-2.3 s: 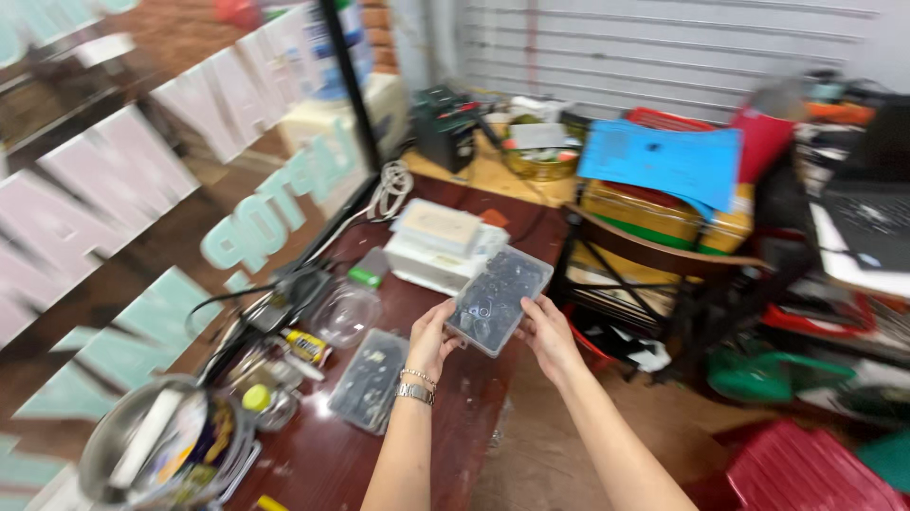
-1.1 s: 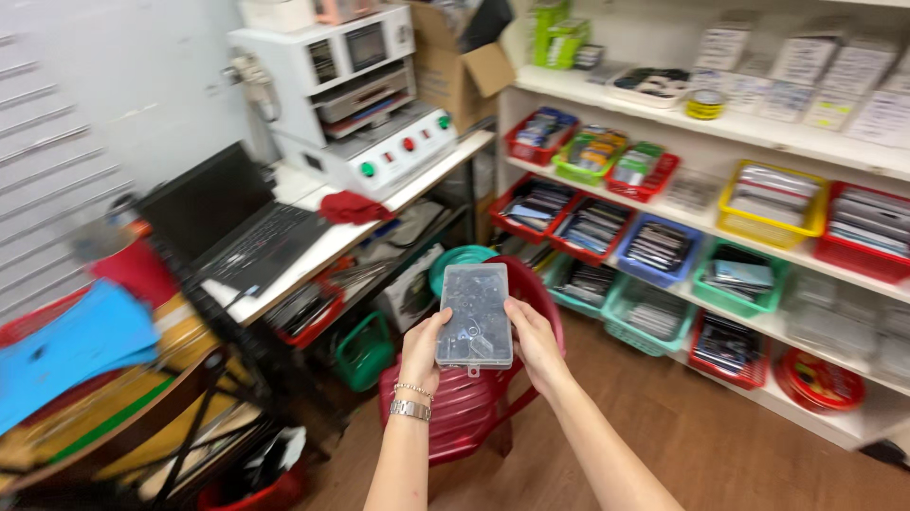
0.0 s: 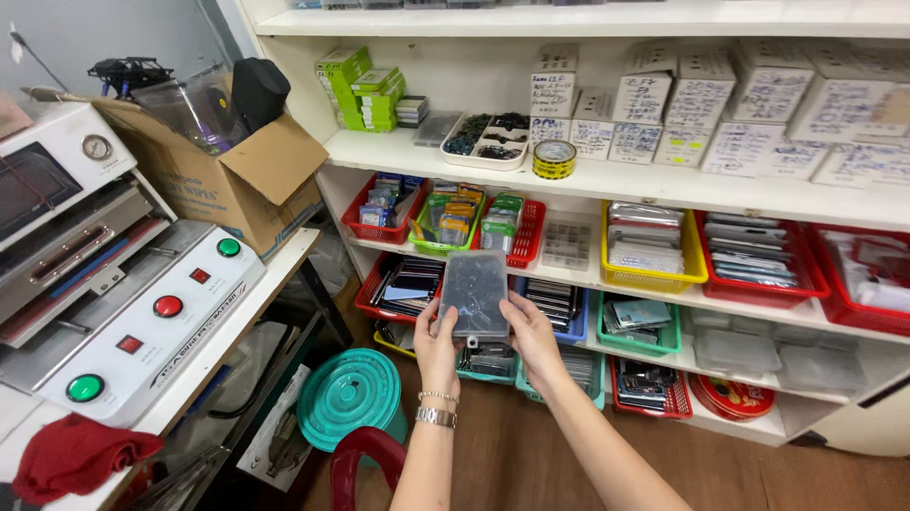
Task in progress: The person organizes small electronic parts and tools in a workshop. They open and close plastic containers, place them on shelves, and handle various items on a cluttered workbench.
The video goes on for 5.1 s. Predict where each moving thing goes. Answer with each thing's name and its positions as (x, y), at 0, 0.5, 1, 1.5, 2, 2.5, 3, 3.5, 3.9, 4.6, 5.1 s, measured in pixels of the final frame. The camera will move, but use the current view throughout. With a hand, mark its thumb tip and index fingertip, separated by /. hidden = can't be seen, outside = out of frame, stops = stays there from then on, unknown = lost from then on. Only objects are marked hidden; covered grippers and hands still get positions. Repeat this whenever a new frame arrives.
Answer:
clear plastic parts box with ring marks: (475, 295) (458, 229) (412, 179) (410, 161) (414, 150) (421, 136) (431, 127) stops
left hand: (451, 309)/(440, 297) (445, 232)/(436, 233) (391, 174)/(386, 179) (383, 159)/(383, 161) (398, 160)/(382, 151) (407, 154)/(400, 142) (411, 174)/(412, 174) (412, 257)/(411, 257) (366, 366)/(361, 365) outside unknown
right hand: (505, 301)/(502, 291) (484, 251)/(489, 212) (426, 188)/(432, 164) (406, 158)/(416, 139) (411, 153)/(409, 142) (413, 150)/(416, 139) (426, 174)/(423, 167) (429, 254)/(420, 247) (376, 360)/(362, 353) outside unknown

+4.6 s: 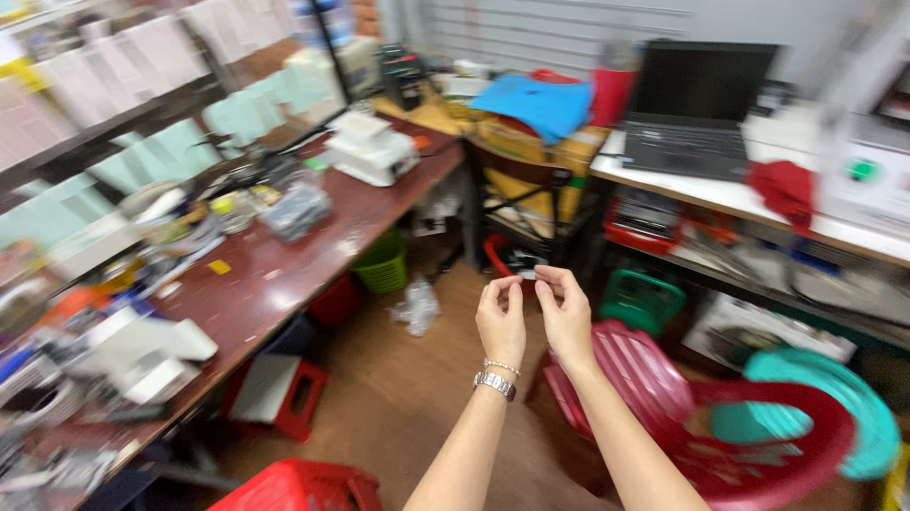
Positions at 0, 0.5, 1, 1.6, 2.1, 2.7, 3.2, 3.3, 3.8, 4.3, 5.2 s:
clear plastic parts box with small metal pieces: (296, 207) (296, 207) (296, 207) (295, 204) (306, 210) (340, 163) (431, 167) (457, 172) (571, 200) (690, 235) outside
left hand: (515, 282)/(518, 279) (337, 265)/(342, 262) (283, 213)/(281, 213) (268, 213)/(258, 213) (292, 219)/(288, 217) (332, 170)/(336, 168) (421, 173)/(420, 169) (444, 178)/(446, 173) (558, 205)/(565, 198) (676, 237)/(690, 233) outside
right hand: (538, 282)/(538, 267) (361, 253)/(356, 242) (305, 212)/(302, 205) (300, 220)/(307, 223) (306, 216)/(314, 220) (355, 173)/(364, 164) (454, 180)/(460, 173) (479, 188)/(486, 180) (587, 227)/(600, 222) (696, 271)/(716, 272) outside

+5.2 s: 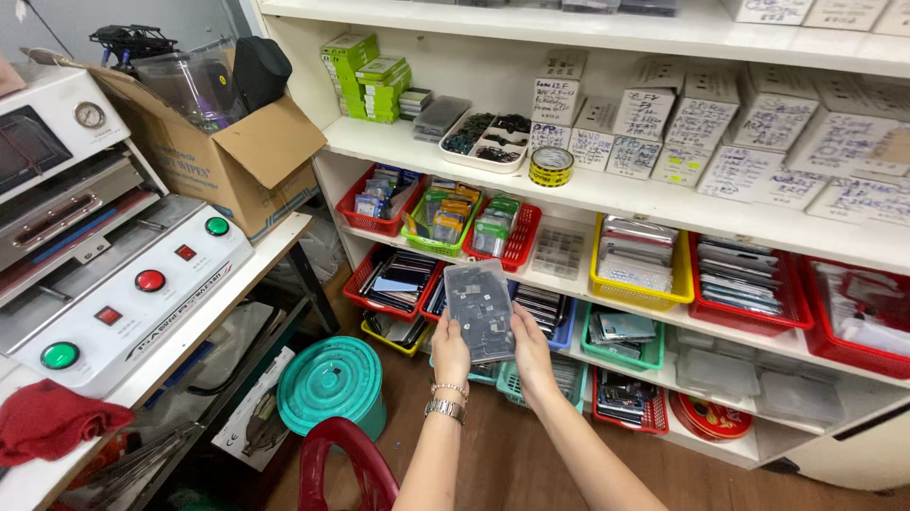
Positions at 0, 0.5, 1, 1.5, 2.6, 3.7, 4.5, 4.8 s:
clear plastic parts box with small metal pieces: (479, 309) (445, 227) (424, 163) (411, 125) (403, 114) (447, 95) hidden hidden
left hand: (454, 321)/(453, 307) (422, 249)/(417, 244) (401, 201)/(398, 196) (388, 154)/(389, 153) (388, 137)/(388, 137) (384, 212)/(383, 211) (296, 396)/(289, 387) outside
right hand: (515, 317)/(509, 305) (472, 246)/(471, 235) (440, 192)/(443, 179) (420, 155)/(429, 142) (410, 148)/(422, 127) (396, 211)/(390, 202) (321, 383)/(306, 375) outside

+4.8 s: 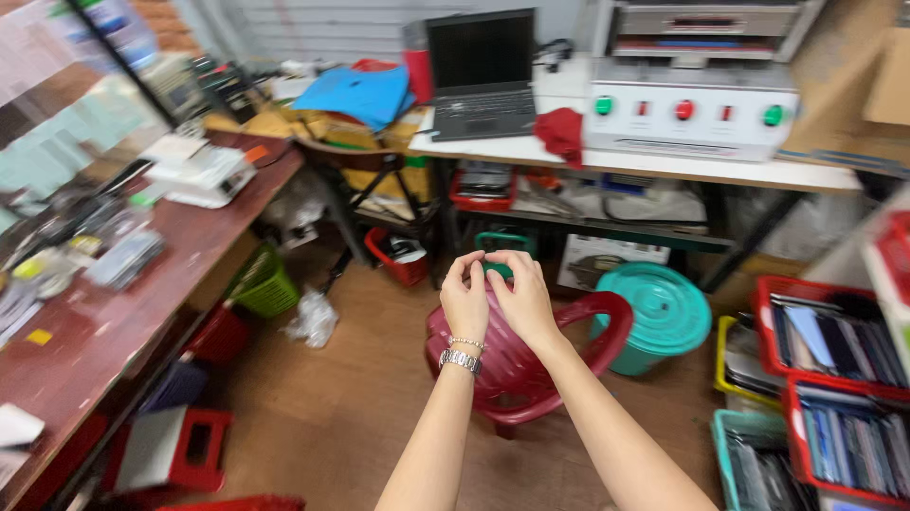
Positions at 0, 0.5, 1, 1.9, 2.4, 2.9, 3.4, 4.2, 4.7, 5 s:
clear plastic parts box with white wire and label: (125, 257) (125, 257) (125, 257) (125, 257) (125, 257) (135, 257) (145, 259) (220, 190) (317, 190) (383, 207)
left hand: (476, 264)/(481, 256) (297, 284)/(303, 275) (188, 302)/(192, 294) (62, 324)/(64, 320) (57, 281)/(47, 283) (109, 273)/(96, 272) (123, 270)/(121, 269) (187, 190)/(200, 191) (286, 184)/(301, 186) (355, 196)/(371, 199)
right hand: (491, 274)/(491, 258) (319, 289)/(314, 276) (205, 297)/(198, 289) (73, 321)/(70, 314) (97, 279)/(108, 269) (133, 273)/(149, 276) (145, 262)/(167, 262) (219, 200)/(235, 190) (305, 205)/(331, 197) (365, 223)/(394, 217)

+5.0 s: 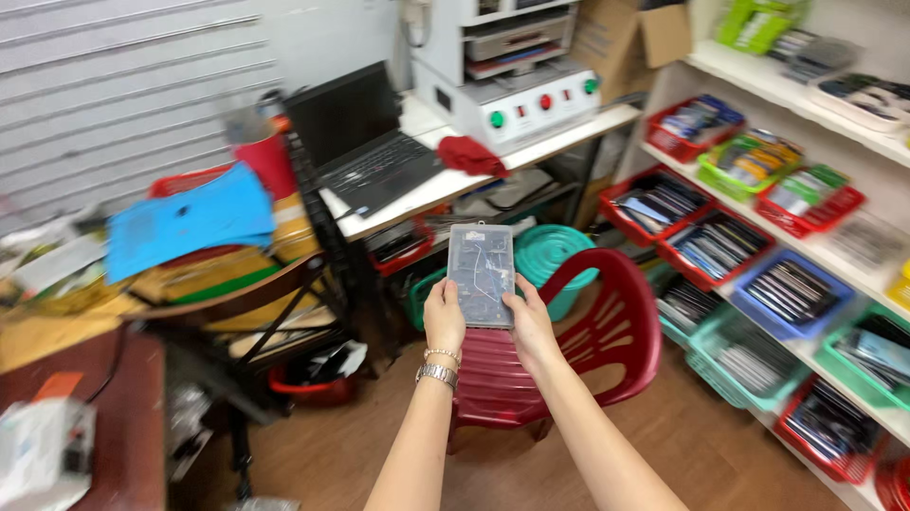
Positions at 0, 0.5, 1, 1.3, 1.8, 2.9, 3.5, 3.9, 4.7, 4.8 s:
clear plastic parts box with white wire and label: (481, 275) (622, 220) (761, 191) (824, 171) (837, 119) (791, 32) (789, 43) (801, 18) (871, 17) (871, 17)
left hand: (450, 282)/(451, 279) (589, 216)/(591, 220) (718, 189)/(717, 189) (775, 173)/(774, 173) (785, 129)/(784, 129) (762, 49)/(754, 43) (763, 50)/(754, 52) (762, 48)/(753, 45) (787, 106)/(786, 103) (784, 119)/(782, 115)
right hand: (506, 294)/(510, 274) (640, 242)/(646, 232) (775, 217)/(781, 214) (843, 189)/(839, 187) (855, 142)/(849, 141) (782, 58)/(809, 44) (783, 59)/(813, 49) (781, 51)/(811, 34) (818, 102)/(822, 90) (813, 117)/(817, 104)

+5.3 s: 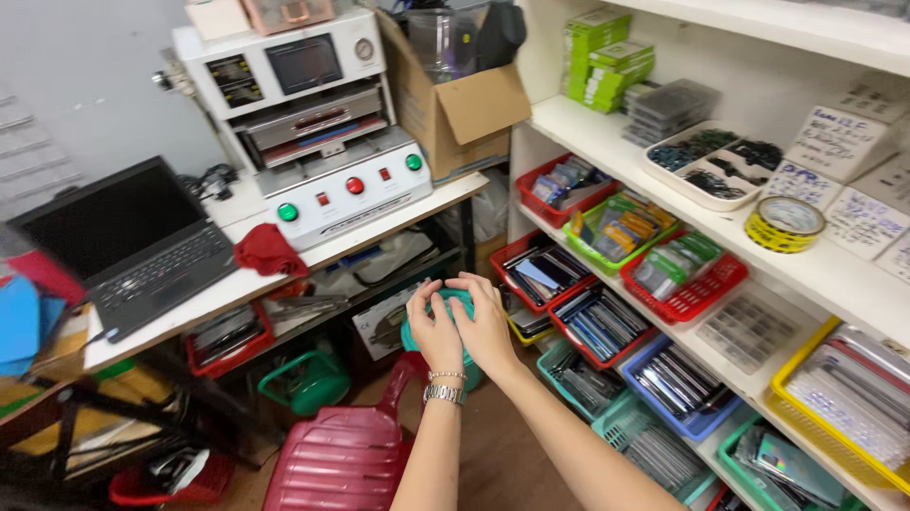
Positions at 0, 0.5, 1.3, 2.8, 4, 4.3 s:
left hand: (435, 295)/(437, 285) (245, 406)/(251, 391) outside outside outside outside
right hand: (453, 302)/(452, 284) (256, 408)/(254, 387) outside outside outside outside

